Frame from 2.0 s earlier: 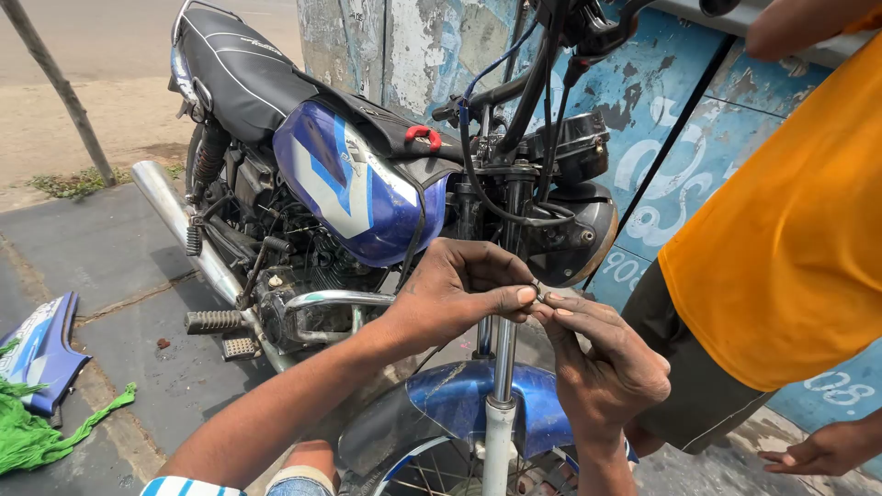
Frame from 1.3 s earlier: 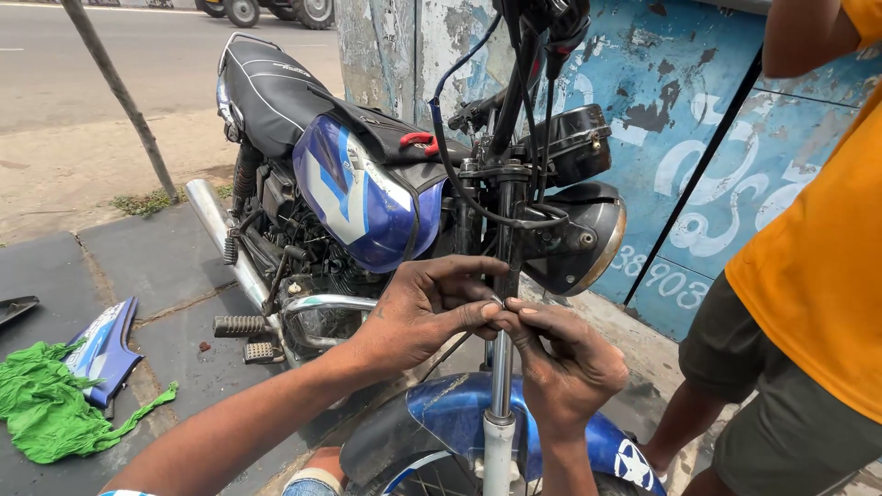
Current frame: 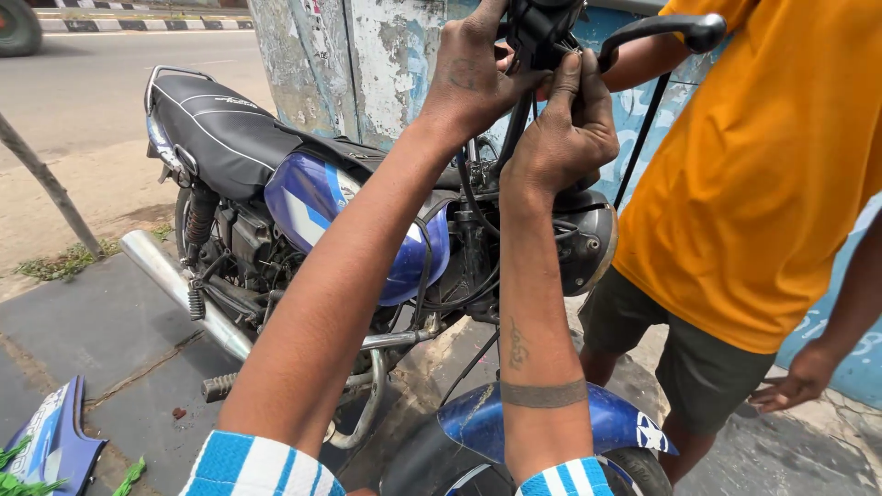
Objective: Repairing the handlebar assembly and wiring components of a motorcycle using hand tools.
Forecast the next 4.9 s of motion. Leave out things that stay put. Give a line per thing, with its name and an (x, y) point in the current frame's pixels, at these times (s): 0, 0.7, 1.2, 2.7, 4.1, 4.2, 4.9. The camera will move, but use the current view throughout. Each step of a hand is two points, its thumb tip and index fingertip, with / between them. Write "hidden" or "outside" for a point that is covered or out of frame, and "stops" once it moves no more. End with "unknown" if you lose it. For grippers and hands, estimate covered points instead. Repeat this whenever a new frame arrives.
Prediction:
small metal screw: (566, 48) (573, 43) (573, 44) hidden (599, 53) (600, 56) (606, 69)
left hand: (556, 58)/(536, 1) (541, 67)/(532, 16) (531, 61)/(529, 21) (524, 75)/(520, 70) unknown
right hand: (572, 64)/(580, 53) (561, 58)/(561, 47) (566, 61)/(568, 42) (569, 61)/(556, 59) (590, 74)/(586, 56) (600, 76)/(597, 57) (617, 88)/(608, 73)

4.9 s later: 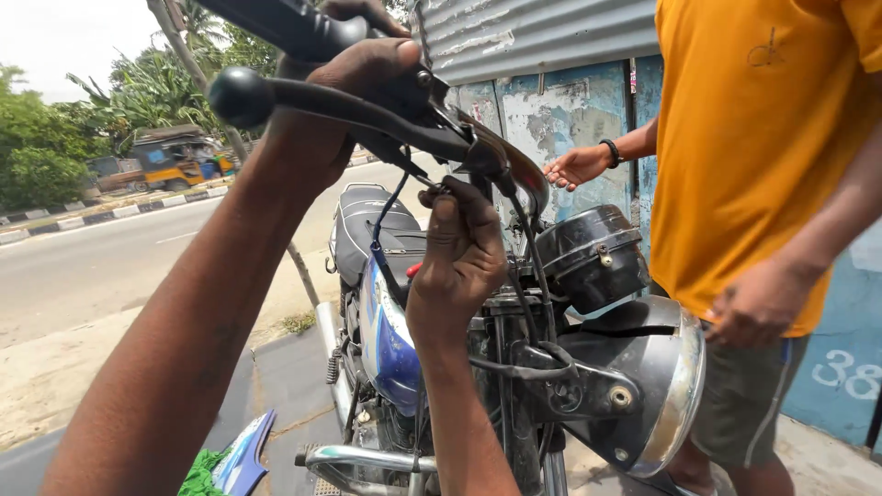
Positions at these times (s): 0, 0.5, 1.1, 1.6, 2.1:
left hand: (407, 56)/(399, 35) (417, 66)/(407, 39) (391, 88)/(379, 59) (391, 96)/(373, 72) (377, 93)/(369, 87)
right hand: (450, 206)/(451, 189) (436, 207)/(443, 184) (385, 179)/(397, 162) (371, 184)/(387, 165) (356, 180)/(372, 168)

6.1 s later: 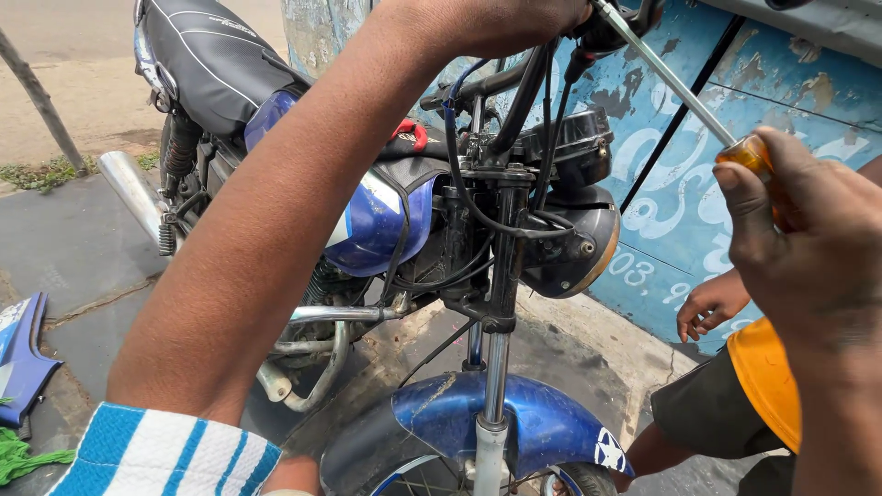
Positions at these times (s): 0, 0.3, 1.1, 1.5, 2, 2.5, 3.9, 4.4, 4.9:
orange-handled screwdriver: (719, 134) (739, 108) (740, 136) (754, 121) (745, 134) (728, 140) (762, 136) (748, 126) (759, 118)
right hand: (734, 180)/(776, 140) (736, 179)/(795, 145) (745, 181)/(804, 141) (764, 186)/(821, 158) (751, 189)/(794, 169) (772, 167)/(781, 170) (759, 207)/(822, 169) (766, 202)/(799, 188) (755, 201)/(795, 158)

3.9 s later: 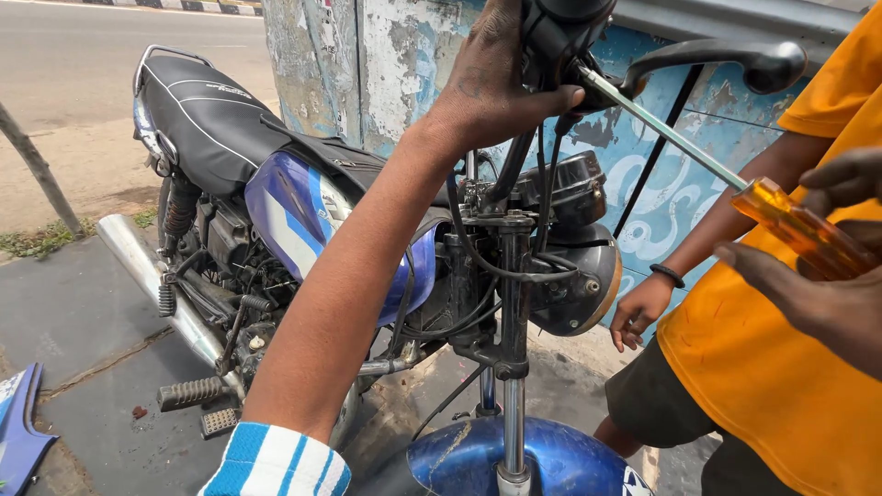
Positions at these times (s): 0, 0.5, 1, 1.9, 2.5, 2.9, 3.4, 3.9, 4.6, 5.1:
orange-handled screwdriver: (733, 180) (719, 167) (727, 159) (720, 179) (718, 192) (726, 168) (755, 153) (754, 164) (740, 177) (738, 172)
left hand: (577, 94)/outside (571, 84)/(549, 43) (566, 73)/(549, 47) (573, 88)/(553, 50) (573, 109)/(551, 22) (572, 102)/(554, 38) (573, 87)/(546, 11) (591, 80)/outside (589, 76)/outside (573, 85)/(516, 32)
right hand: (741, 244)/(790, 207) (746, 234)/(774, 219) (736, 234)/(765, 193) (751, 234)/(787, 206) (735, 243)/(771, 212) (746, 231)/(790, 196) (769, 205)/(826, 172) (770, 227)/(822, 199) (752, 235)/(809, 211) (757, 220)/(805, 208)

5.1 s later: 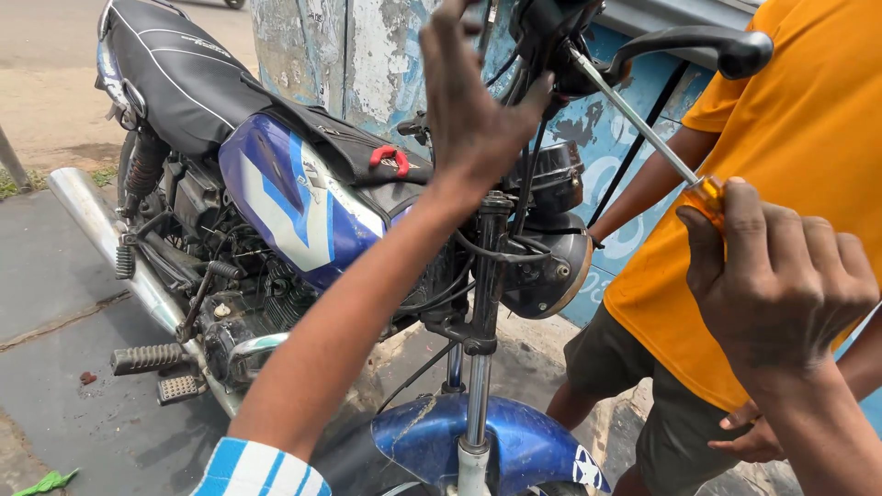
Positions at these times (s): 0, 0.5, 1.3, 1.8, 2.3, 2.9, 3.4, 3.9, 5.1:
orange-handled screwdriver: (678, 164) (665, 179) (692, 161) (688, 171) (704, 164) (670, 172) (675, 169) (678, 170) hidden
left hand: (542, 73)/(493, 17) (592, 90)/(603, 75) (567, 79)/outside (577, 78)/outside (560, 99)/outside (577, 80)/outside (574, 72)/outside (573, 68)/outside unknown
right hand: (690, 207)/(730, 200) (689, 225)/(733, 203) (720, 202)/(759, 202) (722, 224)/(763, 209) (720, 209)/(754, 194) (684, 224)/(735, 191) (683, 215)/(734, 187) (700, 212)/(736, 187) unknown

